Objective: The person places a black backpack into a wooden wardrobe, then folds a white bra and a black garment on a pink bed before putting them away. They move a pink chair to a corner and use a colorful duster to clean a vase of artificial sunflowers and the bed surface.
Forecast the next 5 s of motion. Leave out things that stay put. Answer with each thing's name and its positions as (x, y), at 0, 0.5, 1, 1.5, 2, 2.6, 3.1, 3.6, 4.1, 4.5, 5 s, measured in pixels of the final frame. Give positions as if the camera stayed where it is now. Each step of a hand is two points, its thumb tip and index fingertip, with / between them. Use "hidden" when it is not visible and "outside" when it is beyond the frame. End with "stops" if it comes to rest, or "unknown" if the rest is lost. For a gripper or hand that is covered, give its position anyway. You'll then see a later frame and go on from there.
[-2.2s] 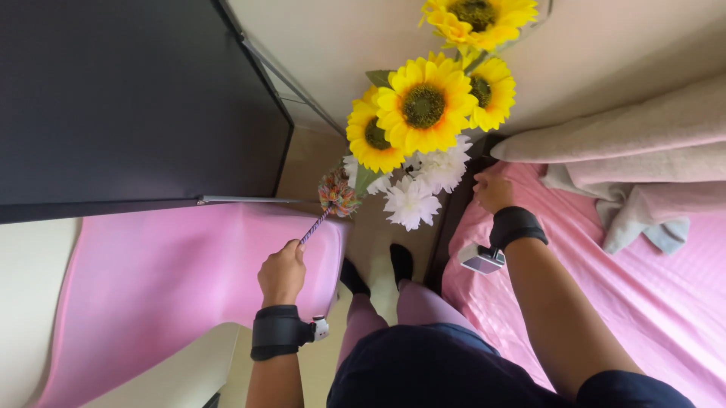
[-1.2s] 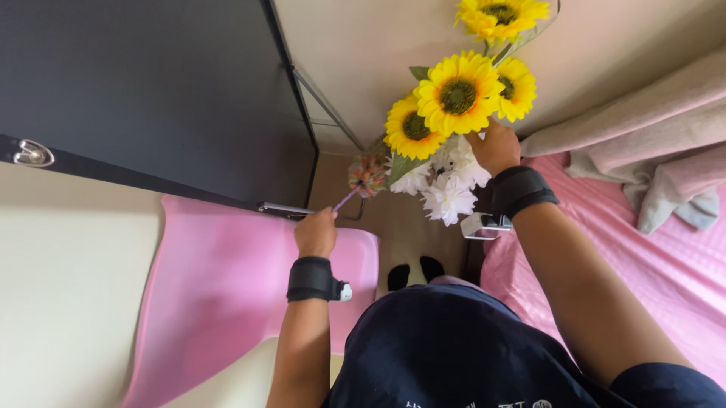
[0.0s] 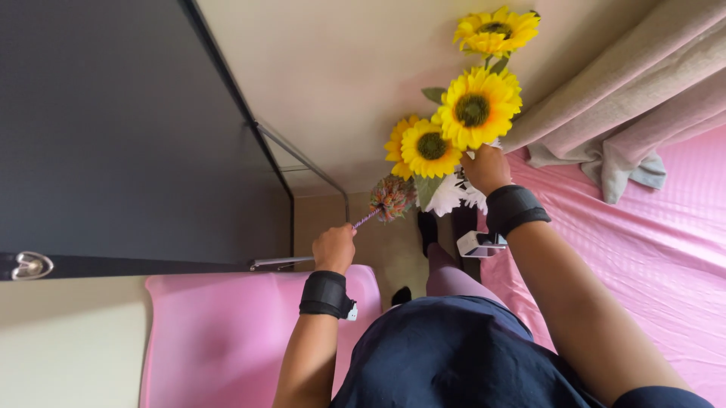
multicolored fluffy duster: (390, 199) (382, 210) (398, 214) (377, 218) (353, 194) (355, 197) (343, 185) (318, 186) (311, 180) (325, 212) (328, 235)
artificial sunflower and white flower arrangement: (463, 122) (435, 135) (422, 145) (428, 141) (441, 139) (425, 140) (432, 136) (439, 139) (438, 142) (429, 145) (441, 153)
left hand: (353, 231)/(350, 235) (349, 242)/(346, 249) (359, 246)/(355, 251) (341, 260)/(339, 262) (313, 284)/(311, 277) (320, 294)/(314, 286) (315, 290)/(309, 284) (298, 295)/(294, 292) (292, 308)/(289, 295) (303, 345)/(296, 319) (323, 373)/(314, 356)
right hand: (462, 155)/(467, 147) (460, 141)/(460, 121) (440, 148)/(436, 135) (469, 144)/(466, 135) (484, 101)/(483, 95) (454, 92)/(456, 90) (479, 81)/(482, 83) (466, 149)/(467, 127) (467, 151)/(469, 136) (455, 157)/(452, 160) (465, 167)/(464, 168)

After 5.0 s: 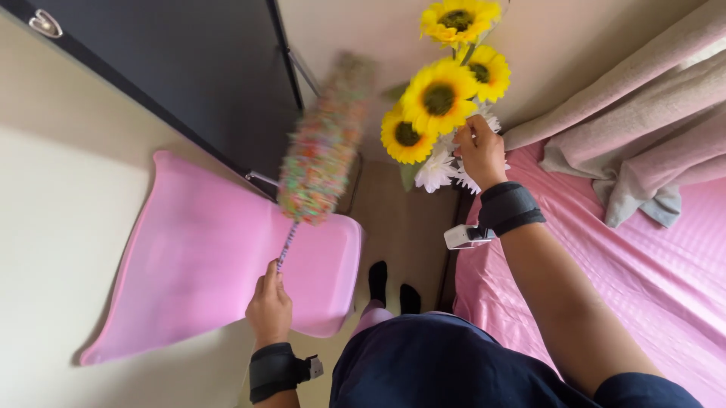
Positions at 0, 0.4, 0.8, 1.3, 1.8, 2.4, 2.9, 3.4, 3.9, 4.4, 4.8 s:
multicolored fluffy duster: (320, 159) (371, 171) (332, 160) (357, 199) (337, 181) (276, 139) (350, 86) (337, 97) (400, 152) (448, 227) (452, 232)
artificial sunflower and white flower arrangement: (442, 107) (456, 95) (445, 106) (456, 106) (451, 105) (444, 104) stops
left hand: (280, 276)/(276, 259) (295, 279)/(293, 261) (276, 262)/(274, 245) (271, 285)/(272, 270) (266, 270)/(267, 255) (246, 252)/(242, 236) (277, 214)/(274, 191) (269, 233)/(268, 210) (298, 259)/(299, 240) (357, 251)/(364, 239) (364, 253)/(371, 241)
right hand: (462, 127)/(462, 129) (461, 128)/(462, 131) (468, 127)/(469, 132) (426, 159)/(438, 155) (422, 153)/(424, 158) (451, 128)/(452, 137) (465, 62)/(481, 7) (466, 73)/(483, 37) (492, 151)/(498, 145) (502, 228)/(502, 227) (492, 232)/(493, 226)

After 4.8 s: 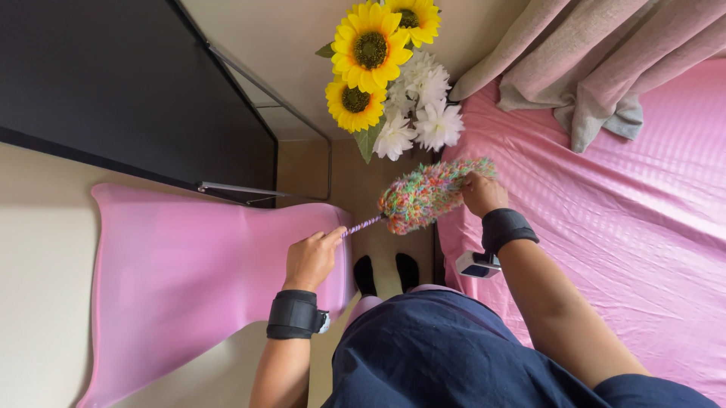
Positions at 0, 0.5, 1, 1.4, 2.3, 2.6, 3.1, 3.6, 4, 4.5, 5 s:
multicolored fluffy duster: (423, 197) (429, 161) (374, 200) (368, 202) (371, 135) (384, 142) (381, 154) (372, 180) (394, 154) (382, 121) (396, 104)
left hand: (337, 239)/(342, 226) (338, 222)/(343, 206) (296, 273)/(299, 259) (297, 278)/(298, 264) (283, 223)/(286, 206) (294, 204)/(300, 188) (300, 229)/(302, 214) (301, 245)/(302, 235) (315, 233)/(316, 218) (301, 217)/(301, 201) (322, 195)/(323, 176)
right hand: (465, 187)/(465, 181) (444, 199)/(445, 198) (427, 187)/(431, 189) (427, 197)/(430, 197) (455, 165)/(473, 145) (453, 150)/(467, 119) (448, 136)/(453, 136) (451, 113)/(451, 120) (457, 129)/(452, 129) (451, 138)/(458, 134) (457, 147)/(458, 137)

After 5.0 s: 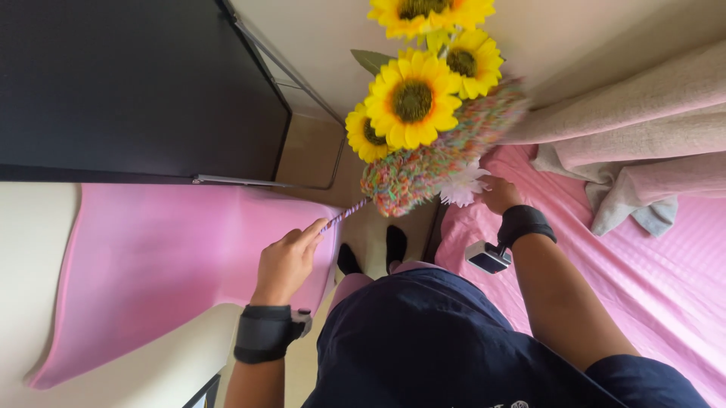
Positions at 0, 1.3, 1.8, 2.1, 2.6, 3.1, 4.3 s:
multicolored fluffy duster: (425, 163) (407, 201) (307, 192) (315, 181) (361, 195) (273, 171) (326, 184)
artificial sunflower and white flower arrangement: (423, 104) (423, 104) (423, 104) (423, 104) (433, 105) (414, 107) (455, 112)
left hand: (321, 239)/(327, 220) (299, 266)/(309, 249) (247, 274)/(246, 260) (254, 267)/(253, 253) (287, 267)/(289, 252) (242, 271)/(239, 256) (272, 254)/(273, 240)
right hand: (476, 192)/(479, 180) (471, 200)/(473, 189) (471, 190)/(474, 187) (470, 187)/(473, 184) (435, 184)/(450, 161) (456, 187)/(457, 182) (484, 180)/(480, 175)

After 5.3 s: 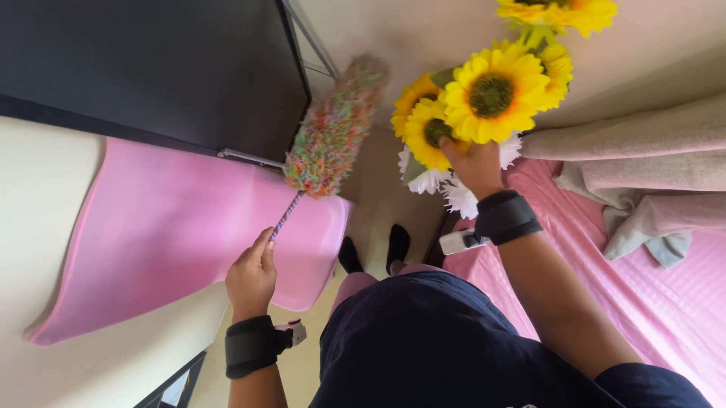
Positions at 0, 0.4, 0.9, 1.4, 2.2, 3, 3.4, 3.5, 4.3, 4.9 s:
multicolored fluffy duster: (327, 143) (342, 165) (325, 158) (412, 147) (330, 101) (380, 150) (388, 146) (338, 124) (308, 66) (452, 157)
artificial sunflower and white flower arrangement: (479, 107) (492, 113) (496, 112) (522, 117) (484, 106) (496, 105) (496, 107) (478, 104) (463, 95) (463, 95)
left hand: (273, 241)/(270, 228) (280, 246)/(279, 232) (272, 243)/(271, 229) (278, 240)/(278, 228) (256, 240)/(250, 228) (267, 245)/(263, 237) (267, 245)/(262, 235) (258, 239)/(252, 232) (254, 219)/(245, 209) (321, 239)/(320, 226)
right hand: (440, 141)/(448, 122) (471, 148)/(479, 129) (469, 149)/(479, 129) (471, 150)/(481, 129) (489, 103)/(505, 89) (488, 107)/(493, 96) (503, 101)/(501, 95) (503, 100)/(502, 98) (585, 49)/(598, 36) (516, 133)/(528, 121)

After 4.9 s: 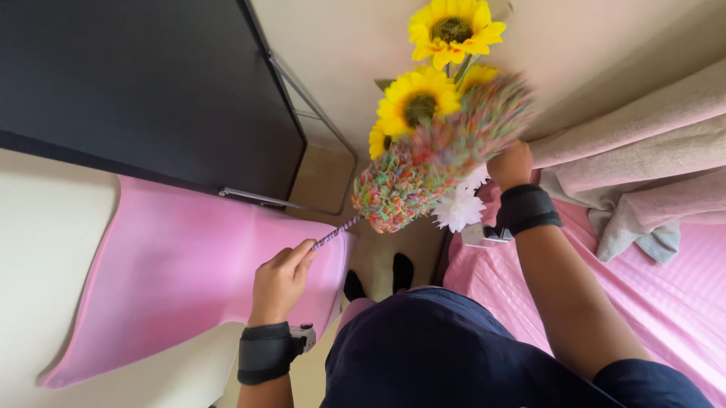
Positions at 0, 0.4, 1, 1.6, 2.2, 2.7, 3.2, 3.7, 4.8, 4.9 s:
multicolored fluffy duster: (424, 167) (410, 182) (217, 288) (217, 341) (225, 352) (295, 397) outside outside outside outside
left hand: (313, 254)/(311, 242) (306, 266)/(304, 256) (193, 389)/(193, 384) outside outside outside outside outside outside outside
right hand: (490, 146)/(500, 135) (507, 176)/(510, 171) (433, 278)/(437, 271) (365, 385)/(368, 376) outside outside outside outside outside outside

